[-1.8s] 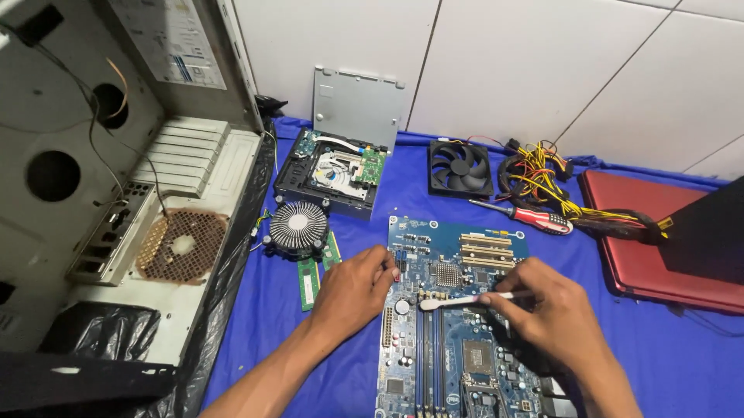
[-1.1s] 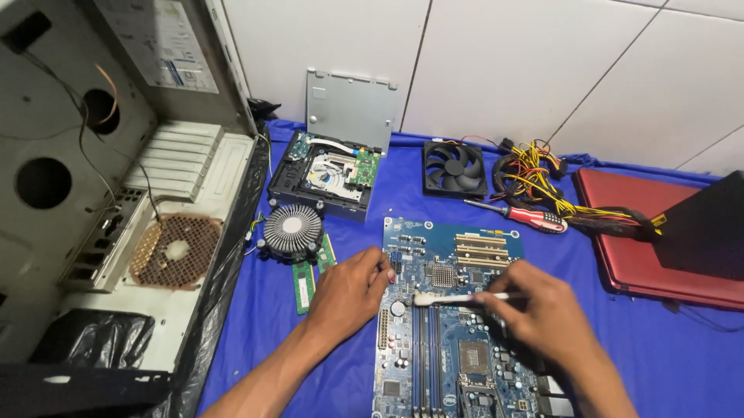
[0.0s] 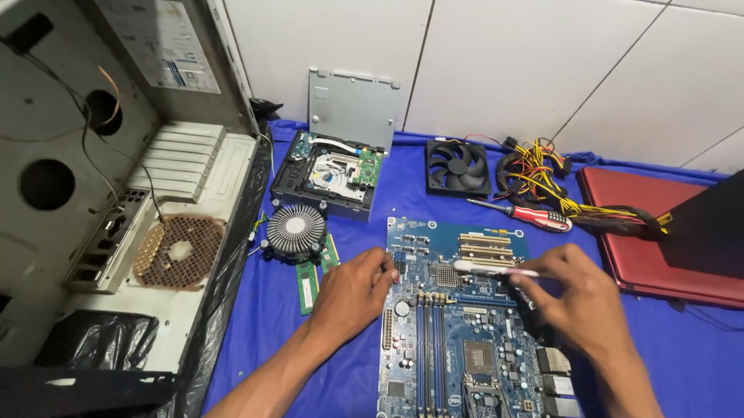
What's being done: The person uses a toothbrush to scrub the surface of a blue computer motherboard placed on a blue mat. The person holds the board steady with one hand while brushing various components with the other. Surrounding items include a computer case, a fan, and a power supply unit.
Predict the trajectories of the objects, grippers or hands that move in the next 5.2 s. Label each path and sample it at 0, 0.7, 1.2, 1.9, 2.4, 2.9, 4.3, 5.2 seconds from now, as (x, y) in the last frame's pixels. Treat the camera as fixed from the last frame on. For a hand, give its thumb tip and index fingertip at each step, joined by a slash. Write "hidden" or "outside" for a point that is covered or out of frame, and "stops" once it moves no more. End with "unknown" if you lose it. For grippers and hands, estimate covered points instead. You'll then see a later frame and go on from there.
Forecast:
white and pink toothbrush: (509, 271) (513, 269) (501, 267) (461, 261) (432, 275) (429, 258) (448, 275) (466, 303)
left hand: (393, 272)/(386, 277) (394, 273)/(386, 278) (394, 272)/(386, 277) (392, 272)/(384, 277) (392, 265)/(386, 268) (390, 267)/(382, 267) (393, 274)/(387, 270) (394, 287)/(391, 260)
right hand: (514, 282)/(521, 272) (518, 271)/(536, 274) (506, 276)/(520, 275) (484, 285)/(474, 266) (432, 301)/(442, 298) (435, 282)/(439, 278) (470, 284)/(463, 277) (497, 313)/(489, 306)

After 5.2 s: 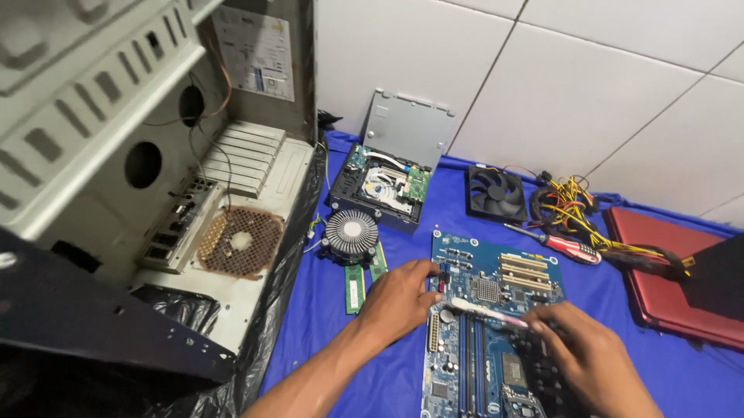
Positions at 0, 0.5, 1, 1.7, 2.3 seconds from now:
white and pink toothbrush: (506, 318) (529, 334) (518, 328) (535, 384) (585, 408)
right hand: (536, 330)/(526, 323) (560, 345)/(549, 337) (545, 341)/(534, 331) (561, 387)/(547, 383) outside/(582, 414)

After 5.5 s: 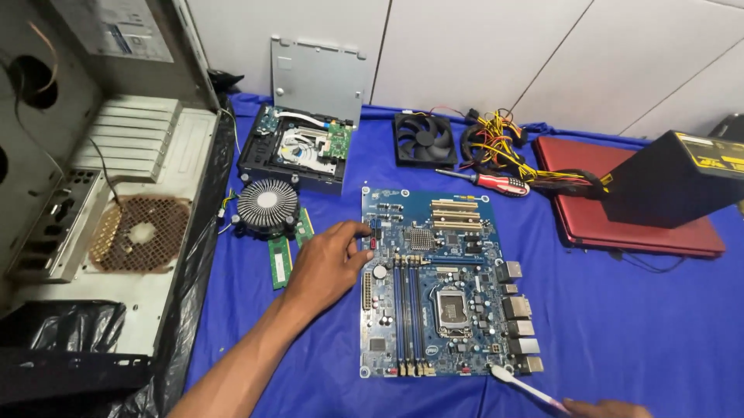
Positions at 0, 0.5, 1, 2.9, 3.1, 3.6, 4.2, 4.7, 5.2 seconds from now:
white and pink toothbrush: (553, 403) (527, 391) (522, 393) hidden hidden (435, 342) (412, 321) (400, 326) (422, 282)
right hand: outside/(561, 397) outside/(538, 395) (532, 399)/(534, 395) unknown

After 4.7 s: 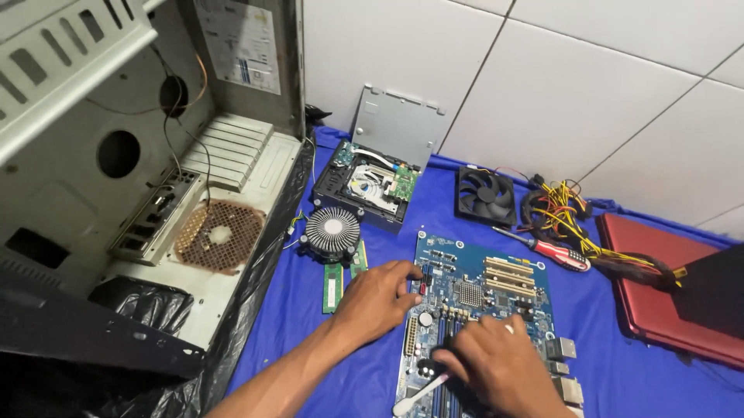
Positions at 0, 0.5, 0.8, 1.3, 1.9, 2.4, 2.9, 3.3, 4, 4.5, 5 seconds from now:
white and pink toothbrush: (443, 377) (470, 336) (467, 323) (514, 297) (530, 296) (534, 294) (511, 301) (514, 299) (539, 296) (522, 301) (524, 305)
right hand: (439, 354)/(467, 350) (468, 316)/(484, 313) (473, 326)/(487, 319) (526, 307)/(530, 300) (544, 303)/(548, 305) (540, 300)/(545, 296) (539, 311)/(533, 306) (542, 309)/(537, 307) (561, 305)/(557, 306) (553, 308)/(544, 305) (552, 311)/(544, 309)

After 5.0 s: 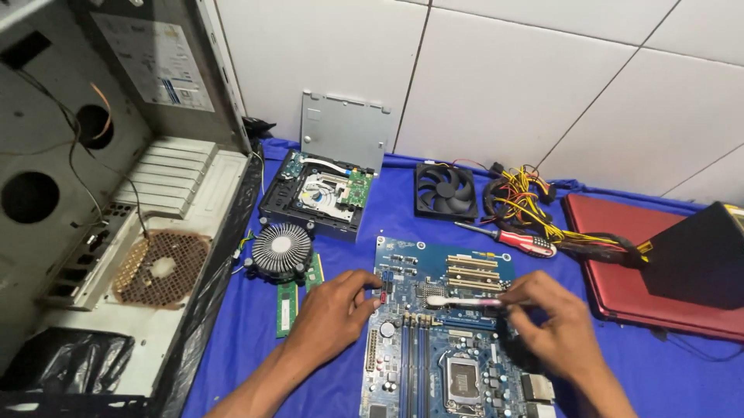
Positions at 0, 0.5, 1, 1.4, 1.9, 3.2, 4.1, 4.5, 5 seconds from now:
white and pink toothbrush: (484, 302) (481, 298) (481, 295) (487, 295) (496, 300) (509, 273) (499, 278) (517, 290) (530, 288)
right hand: (512, 305)/(504, 304) (510, 306)/(499, 300) (510, 306)/(494, 299) (519, 307)/(503, 299) (519, 305)/(509, 302) (530, 292)/(522, 283) (521, 293)/(515, 283) (542, 294)/(537, 289) (558, 296)/(547, 288)

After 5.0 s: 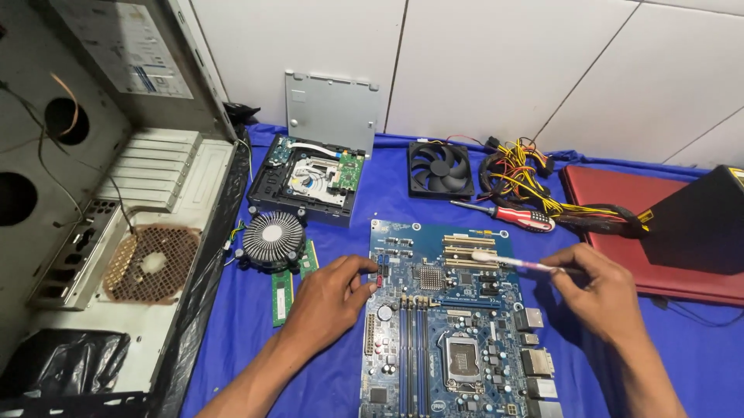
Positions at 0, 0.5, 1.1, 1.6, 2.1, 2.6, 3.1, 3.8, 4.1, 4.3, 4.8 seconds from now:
white and pink toothbrush: (529, 265) (544, 256) (539, 262) (537, 257) (519, 253) (505, 251) (515, 267) (507, 256) (504, 260) (514, 259) (517, 265)
right hand: (557, 272)/(546, 263) (569, 269)/(560, 261) (567, 271)/(559, 263) (562, 268)/(553, 261) (542, 268)/(535, 261) (526, 265)/(519, 258) (539, 276)/(532, 271) (527, 272)/(522, 266) (529, 270)/(522, 262) (539, 271)/(531, 265) (542, 272)/(534, 266)

